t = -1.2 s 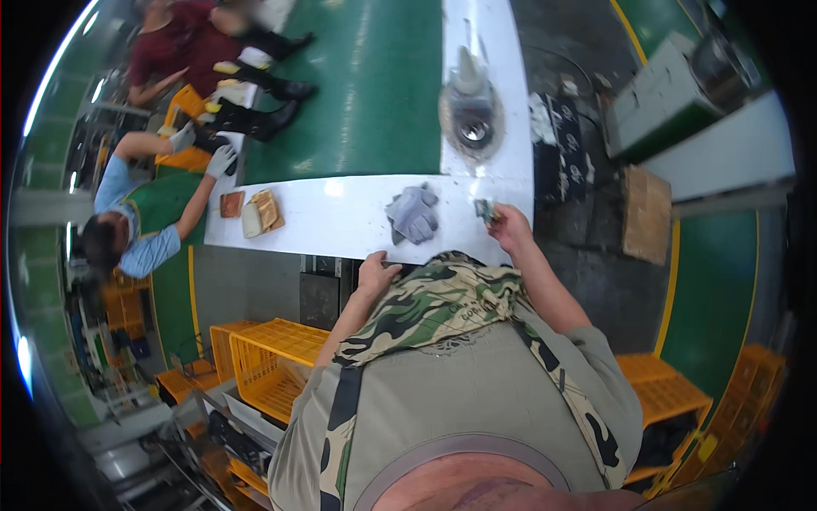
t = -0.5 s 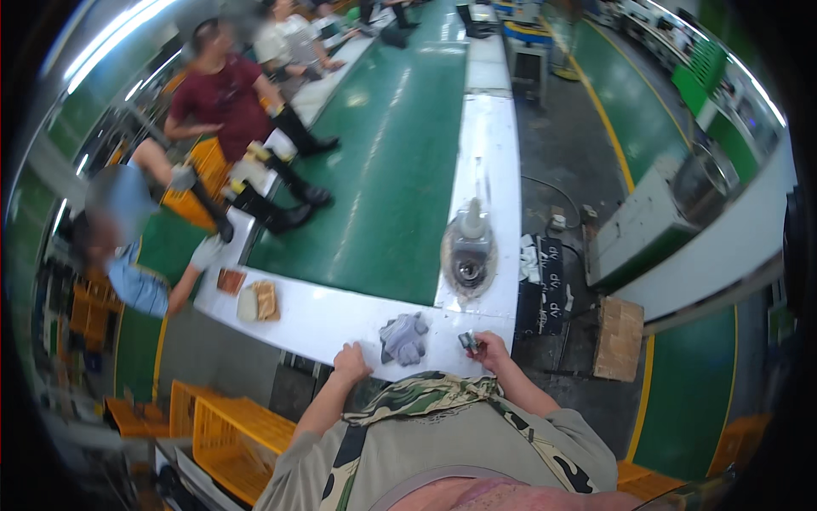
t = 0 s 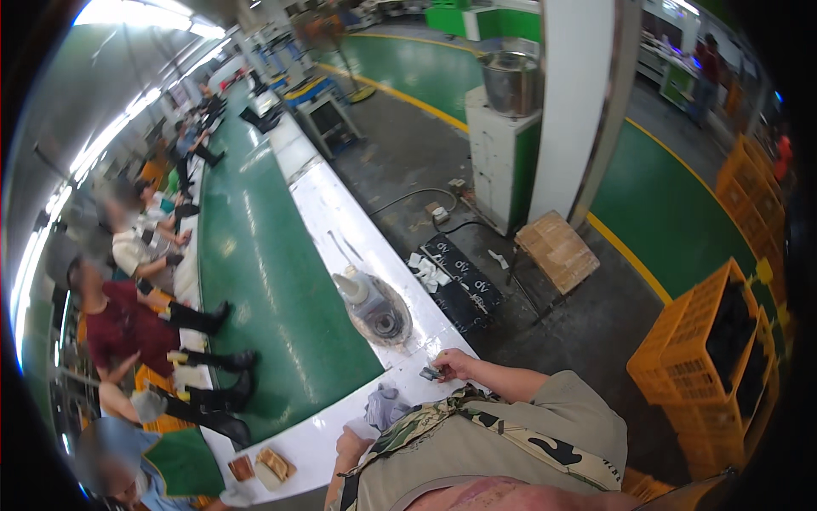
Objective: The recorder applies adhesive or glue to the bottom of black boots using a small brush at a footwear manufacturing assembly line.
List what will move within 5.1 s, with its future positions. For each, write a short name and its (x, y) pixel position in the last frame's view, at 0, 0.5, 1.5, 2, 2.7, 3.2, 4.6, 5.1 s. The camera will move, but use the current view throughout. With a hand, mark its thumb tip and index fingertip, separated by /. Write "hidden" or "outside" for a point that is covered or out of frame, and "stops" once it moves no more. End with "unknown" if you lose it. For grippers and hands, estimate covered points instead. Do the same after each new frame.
small yellow-handled glue brush: (431, 373) (440, 375) (428, 363) (385, 316) (383, 324) (386, 332) (293, 346) (282, 368)
tall black boot: (204, 419) (204, 419) (204, 419) (204, 419) (204, 419) (267, 361) (262, 409) (265, 425)
left hand: (374, 439)/(345, 427) (359, 410)/(358, 412) (369, 427)/(368, 430) (377, 460)/(365, 460) (336, 421)/(323, 408) (319, 373)/(319, 369) (279, 402)/(266, 387) (287, 408)/(268, 397)
right hand: (432, 362)/(434, 362) (445, 368)/(449, 368) (433, 357)/(434, 360) (387, 317)/(390, 313) (387, 320)/(388, 320) (391, 331)/(391, 329) (296, 348)/(299, 340) (283, 370)/(286, 362)

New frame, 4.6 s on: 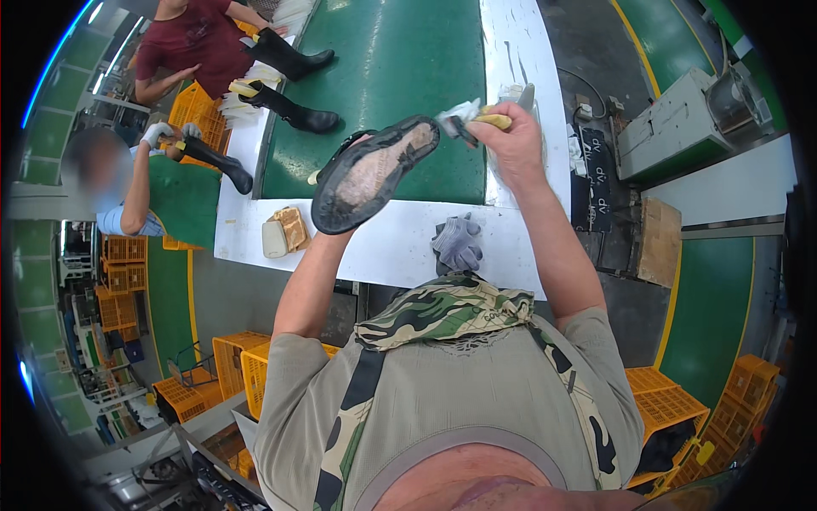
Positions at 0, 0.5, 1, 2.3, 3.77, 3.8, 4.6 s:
small yellow-handled glue brush: (470, 121) (445, 138) (430, 153) (448, 195) (444, 259) (444, 254) (398, 270)
tall black boot: (370, 172) (373, 196) (386, 194) (428, 273) (392, 321) (389, 320) (303, 438)
left hand: (382, 171)/(375, 144) (396, 186)/(380, 159) (409, 190)/(395, 167) (424, 289)/(433, 250) (389, 327)/(388, 281) (389, 328)/(387, 285) (283, 459)/(278, 452)
right hand: (474, 126)/(483, 120) (444, 141)/(457, 134) (429, 155)/(440, 147) (451, 200)/(463, 192) (448, 259)/(452, 252) (447, 256)/(451, 249) (399, 273)/(403, 263)

